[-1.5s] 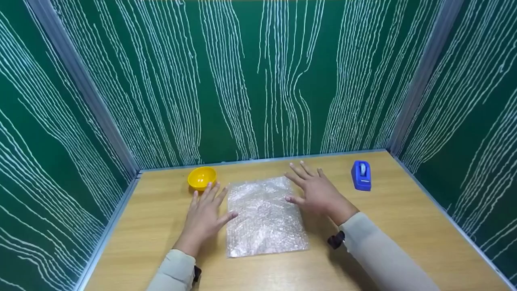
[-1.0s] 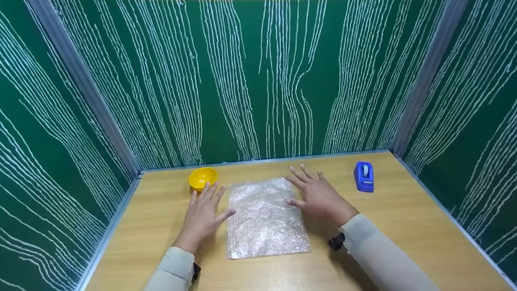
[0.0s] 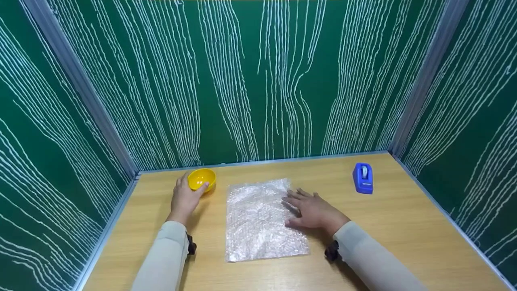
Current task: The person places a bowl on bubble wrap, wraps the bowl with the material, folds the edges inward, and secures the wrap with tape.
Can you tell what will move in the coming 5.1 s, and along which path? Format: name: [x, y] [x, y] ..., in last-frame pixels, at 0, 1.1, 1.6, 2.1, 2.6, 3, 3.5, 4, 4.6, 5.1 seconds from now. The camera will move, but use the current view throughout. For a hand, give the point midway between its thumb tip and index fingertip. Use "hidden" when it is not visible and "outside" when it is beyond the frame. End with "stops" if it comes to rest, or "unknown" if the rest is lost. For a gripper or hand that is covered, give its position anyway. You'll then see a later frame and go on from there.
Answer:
yellow plastic bowl: [202, 179] [202, 180] [202, 179] [202, 178] [202, 179] [202, 180] [206, 183] [220, 184] [245, 191] [254, 198]
left hand: [208, 176] [211, 179] [212, 178] [208, 179] [213, 180] [213, 181] [217, 184] [230, 184] [255, 191] [264, 197]

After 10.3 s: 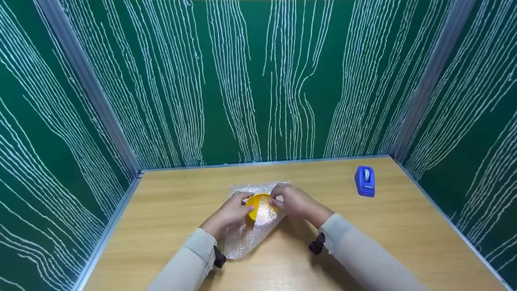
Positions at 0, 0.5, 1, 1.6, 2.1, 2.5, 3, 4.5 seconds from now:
right hand: [280, 201] [278, 200] [276, 199] [279, 195] [294, 185] [296, 186] [295, 184] [298, 180]

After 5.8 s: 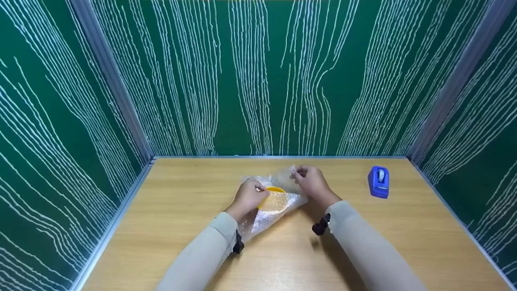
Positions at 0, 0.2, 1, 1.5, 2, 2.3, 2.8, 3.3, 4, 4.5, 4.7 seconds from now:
clear bubble wrap sheet: [271, 205] [272, 206] [270, 206] [267, 207] [265, 208] [266, 207] [259, 210] stops
left hand: [277, 191] [277, 191] [278, 192] [278, 193] [276, 193] [278, 194] [270, 184] [249, 179] [244, 183] [248, 186] [250, 188]
right hand: [303, 172] [300, 172] [292, 179] [286, 190] [285, 201] [287, 206] stops

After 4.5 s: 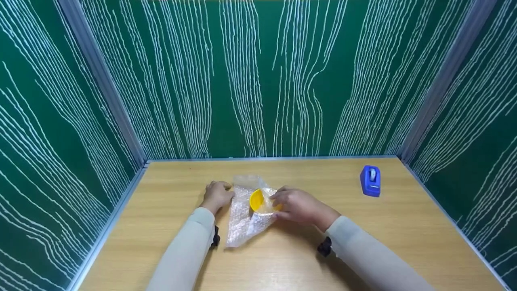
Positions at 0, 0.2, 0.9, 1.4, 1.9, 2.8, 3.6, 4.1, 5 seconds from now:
left hand: [243, 188] [245, 190] [247, 190] [244, 186] [247, 179] [252, 177] [276, 186] [284, 196] [283, 203]

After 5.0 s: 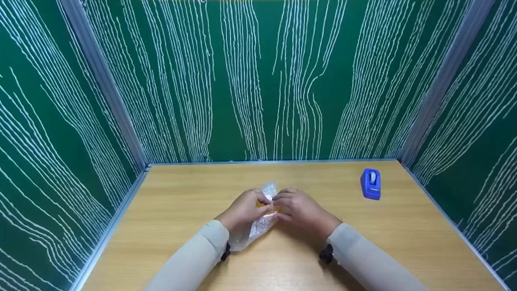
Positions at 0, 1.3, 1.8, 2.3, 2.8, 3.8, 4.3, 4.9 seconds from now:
left hand: [283, 205] [251, 232] [245, 242] [243, 247] [249, 235] [263, 204] [270, 200] [274, 197]

